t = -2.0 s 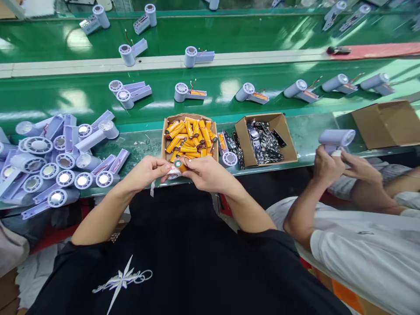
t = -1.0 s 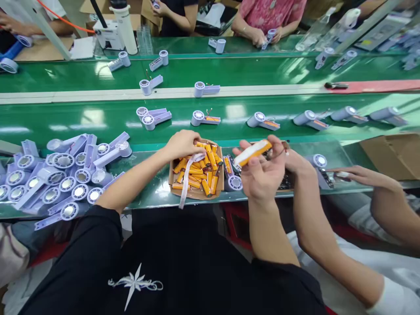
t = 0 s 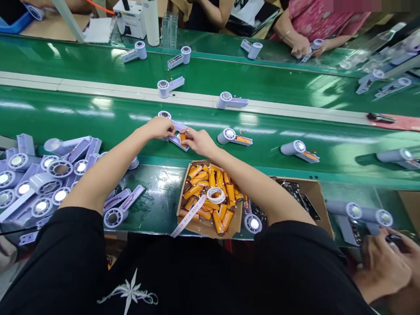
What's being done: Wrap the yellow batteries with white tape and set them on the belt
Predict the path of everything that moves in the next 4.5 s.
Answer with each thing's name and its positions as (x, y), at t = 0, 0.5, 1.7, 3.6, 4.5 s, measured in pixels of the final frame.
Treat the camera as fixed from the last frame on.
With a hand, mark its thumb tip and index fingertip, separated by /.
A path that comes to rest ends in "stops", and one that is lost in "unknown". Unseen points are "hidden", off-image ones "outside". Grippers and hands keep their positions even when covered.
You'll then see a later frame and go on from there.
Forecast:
small white tape roll: (216, 195) (216, 195) (217, 199) hidden (183, 238)
yellow battery: (183, 138) hidden (232, 171) stops
yellow battery: hidden hidden hidden (203, 205) (218, 244)
lavender fan housing: (177, 140) (182, 144) (224, 167) stops
left hand: (172, 137)/(172, 136) (177, 131)/(178, 130) (224, 209)/(217, 206) unknown
right hand: (183, 143)/(180, 134) (180, 138)/(184, 140) (211, 241)/(205, 223) (198, 214)/(203, 208) (215, 258)/(210, 232)

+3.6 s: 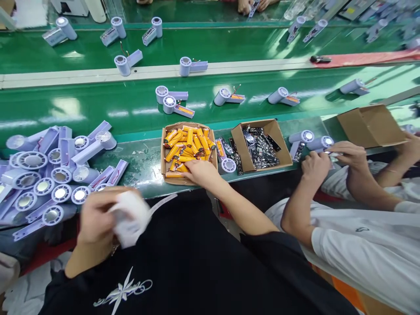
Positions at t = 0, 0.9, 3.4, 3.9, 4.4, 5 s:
small white tape roll: hidden (170, 189) (193, 122) (193, 122) (193, 122) (239, 112)
yellow battery: (186, 166) (194, 177) (177, 94) (173, 106) hidden hidden
lavender fan housing: (171, 94) (171, 94) (164, 113) (169, 114) (168, 112) (209, 118)
right hand: (183, 174)/(187, 169) (192, 184)/(187, 172) (173, 98)/(175, 90) (171, 112)/(171, 105) (171, 115)/(171, 113) (303, 122)/(292, 125)

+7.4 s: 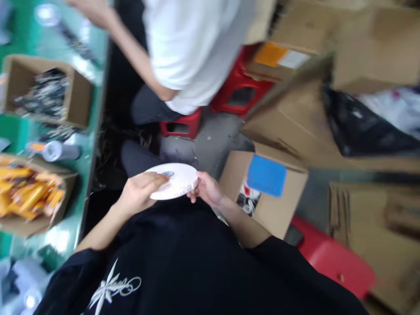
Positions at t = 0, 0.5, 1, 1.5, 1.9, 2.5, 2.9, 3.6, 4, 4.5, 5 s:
large white tape roll: (171, 180) (96, 237) (96, 246) (96, 242) (100, 238) (105, 235) (109, 235) (61, 272) (68, 270) (88, 262) (31, 231)
yellow battery: hidden hidden hidden hidden hidden hidden hidden (59, 195) (21, 255) outside (8, 171)
left hand: (167, 192)/(170, 182) (115, 230)/(113, 217) (116, 229)/(121, 225) (116, 224)/(122, 221) (119, 224)/(124, 221) (121, 222)/(126, 218) (121, 221)/(124, 219) (57, 274)/(70, 261) (64, 255)/(75, 249) (81, 252)/(90, 236) (37, 269)/(35, 274)
right hand: (194, 173)/(191, 190) (124, 222)/(117, 220) (116, 224)/(124, 219) (116, 221)/(118, 222) (117, 217)/(118, 221) (117, 217)/(119, 220) (113, 216)/(122, 210) (66, 200)/(61, 196) (30, 251)/(32, 253) outside outside

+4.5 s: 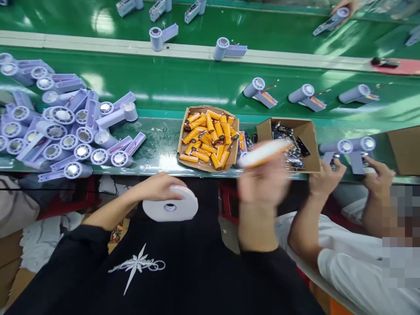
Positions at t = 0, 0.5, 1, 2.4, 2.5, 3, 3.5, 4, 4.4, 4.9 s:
large white tape roll: (171, 204) (196, 154) (196, 154) (196, 154) (196, 154) (191, 151) (155, 136) (163, 144) (165, 145) (171, 150)
yellow battery: (265, 154) (285, 174) (266, 137) (225, 81) stops
yellow battery: hidden hidden hidden hidden hidden hidden (202, 144) (228, 137) (223, 143) (212, 146)
lavender fan housing: hidden hidden (163, 102) (163, 59) (173, 62) (214, 76) stops
left hand: (181, 199)/(186, 193) (150, 149)/(140, 143) (149, 119)/(162, 111) (193, 83)/(172, 85) unknown
right hand: (260, 159)/(245, 154) (283, 172)/(300, 160) (260, 137)/(278, 124) unknown

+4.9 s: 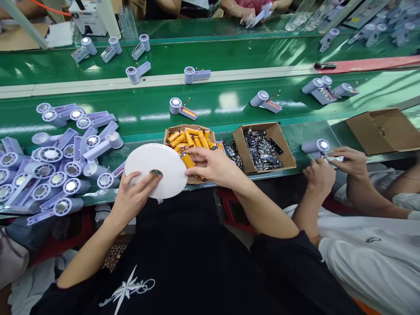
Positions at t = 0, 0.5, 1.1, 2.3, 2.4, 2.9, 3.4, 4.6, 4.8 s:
large white tape roll: (156, 171) (184, 168) (179, 164) (179, 164) (179, 164) (179, 164) (179, 164) (154, 168) (153, 167)
yellow battery: (189, 164) (266, 99) (248, 157) (190, 107) (177, 110) (176, 119) (196, 114) stops
yellow battery: hidden hidden hidden hidden hidden hidden hidden (194, 167) (210, 167)
lavender fan housing: (96, 121) (96, 121) (99, 112) (163, 118) (162, 118) (170, 118) (176, 115) (203, 106) (203, 106)
left hand: (144, 188)/(162, 176) (173, 194)/(186, 174) (106, 141)/(118, 133) (165, 122)/(166, 123) (165, 118)/(165, 120) (172, 112)/(173, 111) (174, 108)/(177, 110) (159, 193)/(155, 169) (162, 194)/(154, 168)
right hand: (186, 172)/(182, 153) (256, 109)/(264, 95) (242, 157)/(254, 146) (185, 111)/(188, 100) (173, 111)/(173, 103) (172, 122)/(173, 120) (192, 112)/(196, 115) (195, 174)/(191, 172) (193, 174)/(192, 168)

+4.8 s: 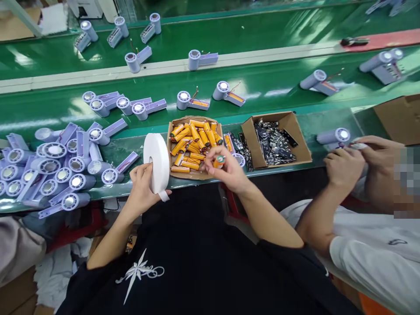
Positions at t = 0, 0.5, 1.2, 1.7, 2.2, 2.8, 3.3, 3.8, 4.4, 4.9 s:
large white tape roll: (156, 163) (146, 148) (169, 165) (190, 165) (187, 161) stops
yellow battery: (217, 162) (171, 207) (218, 159) (296, 79) (193, 48) (174, 100) (191, 89) stops
lavender fan housing: (148, 108) (148, 108) (148, 108) (148, 108) (170, 109) (172, 112) (179, 108) (179, 107) (187, 102) (195, 105)
lavender fan housing: (133, 103) (133, 103) (133, 103) (133, 103) (133, 103) (133, 103) (133, 103) (133, 103) (169, 85) (173, 89)
left hand: (167, 189)/(157, 163) (170, 171)/(148, 149) (151, 176)/(173, 168) (173, 186)/(192, 171) (165, 115)/(170, 114) (173, 104)/(174, 107) (178, 99)/(177, 102) (180, 100)/(179, 103) (184, 98)/(181, 96) (166, 177)/(186, 166)
right hand: (199, 170)/(197, 163) (154, 213)/(160, 217) (198, 162)/(193, 144) (265, 99)/(271, 82) (194, 98)/(196, 81) (180, 119)/(176, 112) (191, 83)/(187, 88) (181, 111)/(180, 112) (207, 91)/(204, 87) (205, 134)/(209, 134)

